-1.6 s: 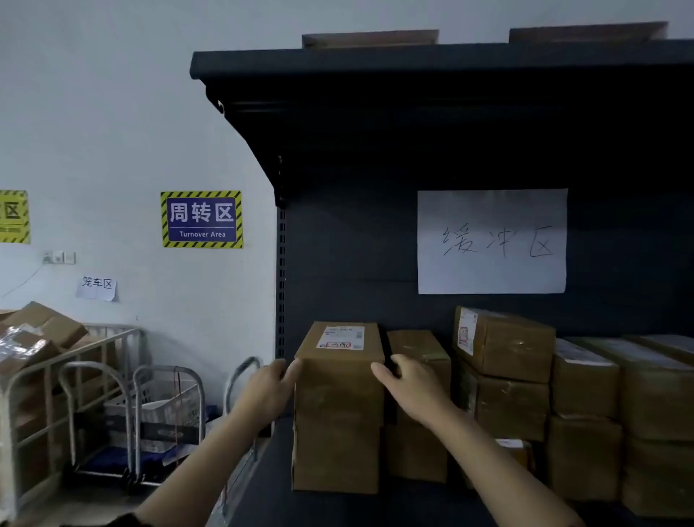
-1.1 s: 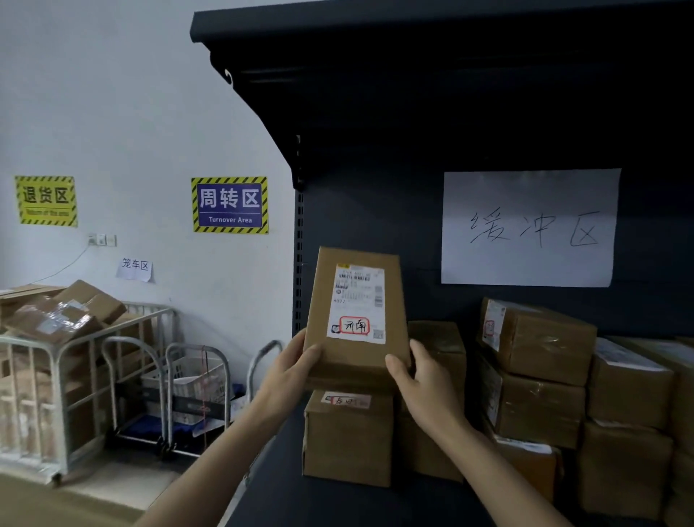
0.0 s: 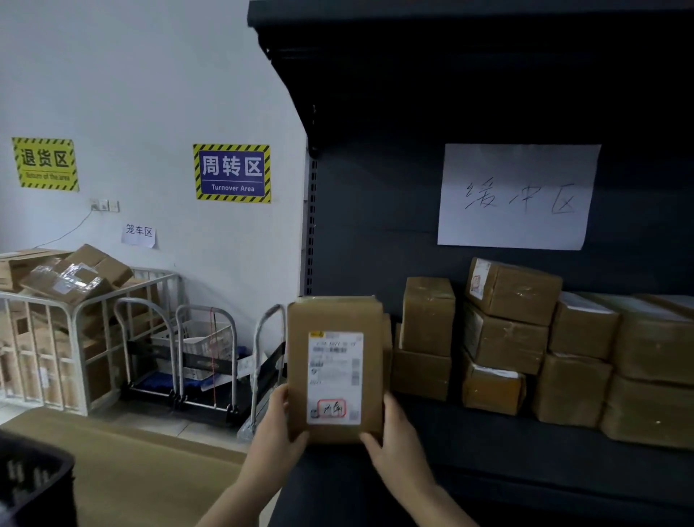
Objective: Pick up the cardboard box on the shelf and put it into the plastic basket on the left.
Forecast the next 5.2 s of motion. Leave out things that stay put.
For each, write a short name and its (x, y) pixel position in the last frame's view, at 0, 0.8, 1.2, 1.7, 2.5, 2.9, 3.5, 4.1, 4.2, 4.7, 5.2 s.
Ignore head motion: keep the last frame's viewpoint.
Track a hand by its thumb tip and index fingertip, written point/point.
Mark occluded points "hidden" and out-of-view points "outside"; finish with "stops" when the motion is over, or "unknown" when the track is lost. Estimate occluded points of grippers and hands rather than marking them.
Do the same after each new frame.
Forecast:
large cardboard box with shipping label: (335, 369) (328, 369) (328, 369) (328, 369) (328, 369) (328, 369) (328, 369) (328, 369) (328, 363) (289, 341) (135, 399)
small cardboard box with yellow-tinted label: (427, 315) (427, 315) (427, 315) (446, 311) (476, 353) (453, 394) (421, 390) (417, 386) (417, 382) (391, 352) (283, 380)
left hand: (303, 434)/(294, 385) (439, 381)/(421, 325) (431, 325)/(415, 310) (423, 305)/(434, 298) (489, 390)/(446, 341) (439, 447)/(420, 381) (308, 444)/(276, 398) (308, 436)/(296, 391) (306, 429)/(295, 388) (269, 421)/(262, 375) (104, 523)/(85, 453)
right hand: (359, 429)/(377, 381) (460, 366)/(469, 336) (472, 333)/(473, 320) (478, 299)/(458, 308) (502, 374)/(491, 365) (468, 427)/(476, 381) (433, 430)/(443, 380) (425, 437)/(435, 387) (424, 430)/(434, 382) (402, 398)/(408, 364) (301, 434)/(298, 399)

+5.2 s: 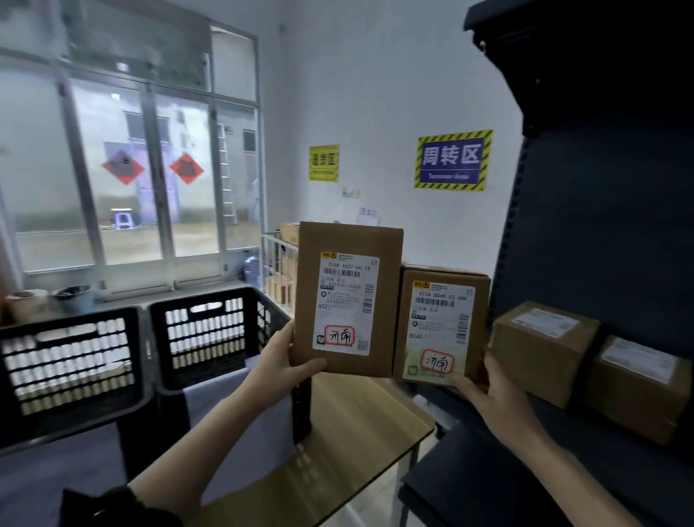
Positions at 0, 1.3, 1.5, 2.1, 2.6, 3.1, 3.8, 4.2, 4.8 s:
large cardboard box with shipping label: (347, 300) (171, 284) (187, 287) (194, 338) (191, 358) stops
small cardboard box with yellow-tinted label: (441, 326) (237, 284) (244, 285) (237, 330) (229, 351) stops
left hand: (324, 363)/(322, 322) (161, 323)/(145, 295) (181, 318)/(164, 299) (191, 359)/(182, 357) (184, 380)/(178, 373) (190, 366)/(169, 363) (193, 336)/(179, 310) (195, 337)/(186, 309) (238, 350)/(235, 316)
right hand: (449, 375)/(452, 346) (249, 303)/(252, 290) (255, 299)/(255, 291) (251, 333)/(250, 335) (242, 351)/(242, 355) (237, 349)/(243, 343) (240, 320)/(245, 299) (252, 327)/(263, 302) (302, 346)/(321, 313)

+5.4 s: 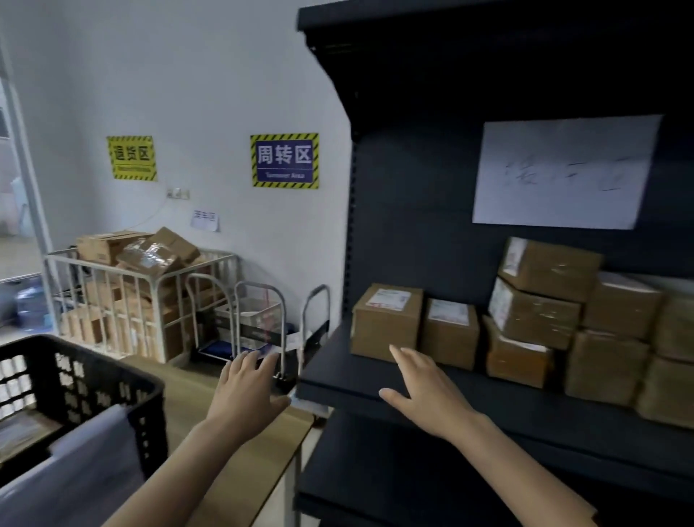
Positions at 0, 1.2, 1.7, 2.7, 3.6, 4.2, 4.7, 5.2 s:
large cardboard box with shipping label: (387, 321) (387, 321) (387, 321) (389, 310) (386, 318) (381, 307) (380, 302) (362, 309)
small cardboard box with white label: (450, 331) (450, 331) (450, 331) (455, 322) (454, 338) (449, 322) (449, 317) (429, 321)
left hand: (293, 388)/(278, 341) (422, 371)/(402, 331) (360, 312)/(345, 310) (366, 323)/(370, 310) (373, 344)/(366, 342) (359, 329)/(361, 323) (352, 322)/(355, 315) (331, 336)/(346, 329)
right hand: (378, 385)/(388, 336) (508, 374)/(510, 333) (438, 329)/(449, 310) (462, 359)/(462, 347) (466, 366)/(477, 345) (476, 331)/(472, 322) (479, 326)/(472, 318) (466, 332)/(457, 321)

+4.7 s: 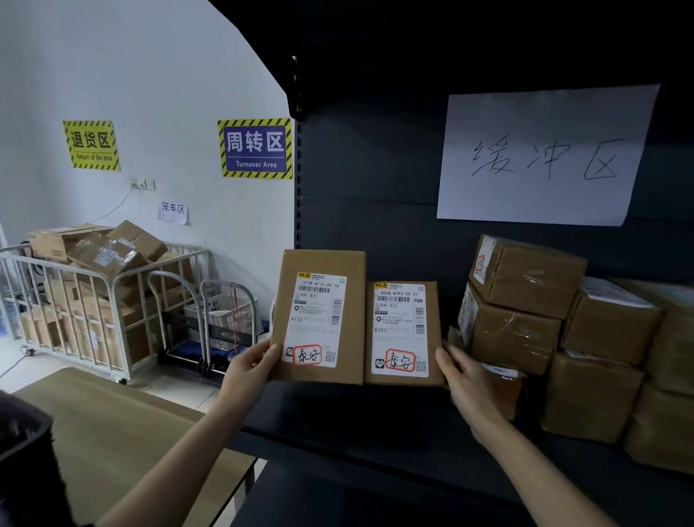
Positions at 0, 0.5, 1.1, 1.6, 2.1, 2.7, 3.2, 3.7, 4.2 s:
large cardboard box with shipping label: (319, 317) (280, 334) outside hidden hidden hidden outside outside outside
small cardboard box with white label: (403, 334) (377, 343) (185, 392) outside hidden outside outside outside outside
left hand: (278, 346)/(285, 335) (232, 373)/(251, 363) outside unknown
right hand: (435, 349)/(429, 336) (415, 359)/(408, 342) (232, 412)/(216, 396) outside unknown

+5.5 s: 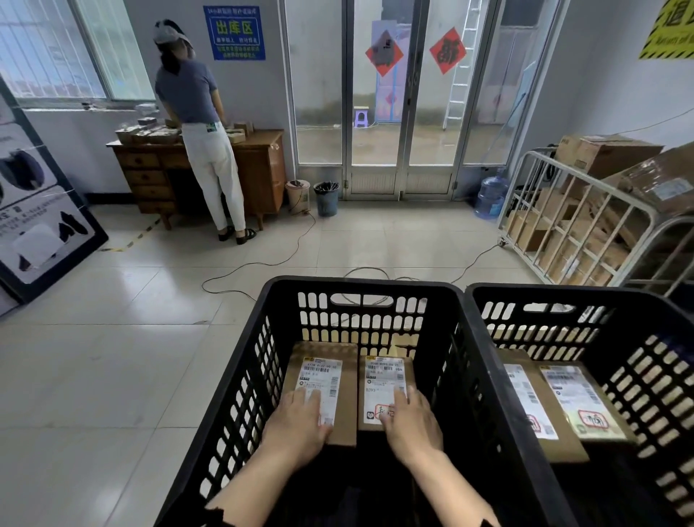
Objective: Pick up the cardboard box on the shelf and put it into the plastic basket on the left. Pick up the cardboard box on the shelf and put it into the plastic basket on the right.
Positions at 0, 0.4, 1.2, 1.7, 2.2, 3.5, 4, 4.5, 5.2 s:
left hand: (332, 417)/(318, 382) (328, 418)/(314, 374) outside unknown
right hand: (378, 407)/(393, 380) (381, 413)/(398, 377) outside unknown

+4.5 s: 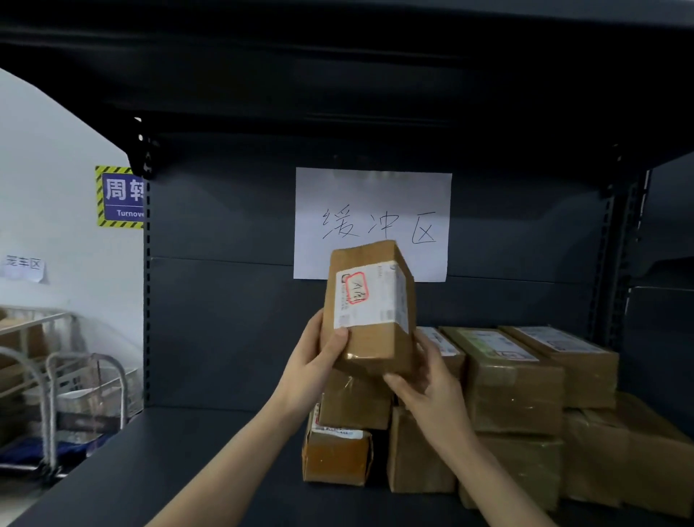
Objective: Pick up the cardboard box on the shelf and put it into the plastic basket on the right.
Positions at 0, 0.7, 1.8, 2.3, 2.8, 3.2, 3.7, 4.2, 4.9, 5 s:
taped cardboard box with wraparound label: (369, 308) (287, 338) (182, 445) (182, 445) (182, 445) (182, 445) (182, 445) (182, 445) (182, 445) (175, 454)
small cardboard box with pen-marked label: (444, 350) (444, 350) (444, 350) (444, 350) (427, 355) (433, 322) (346, 364) (259, 449) (252, 456) (247, 453)
left hand: (346, 330)/(343, 306) (272, 377)/(257, 332) (266, 374)/(248, 348) (411, 355)/(383, 325) (417, 355)/(401, 338) (399, 362)/(396, 356) (311, 406)/(307, 399) (233, 462)/(230, 466) (133, 442)/(123, 436) (126, 436)/(121, 436)
right hand: (380, 374)/(405, 326) (279, 423)/(296, 364) (348, 388)/(352, 363) (428, 371)/(451, 336) (432, 360)/(445, 345) (447, 366)/(461, 352) (363, 408)/(380, 387) (282, 461)/(296, 450) (274, 460)/(287, 441) (267, 446)/(279, 436)

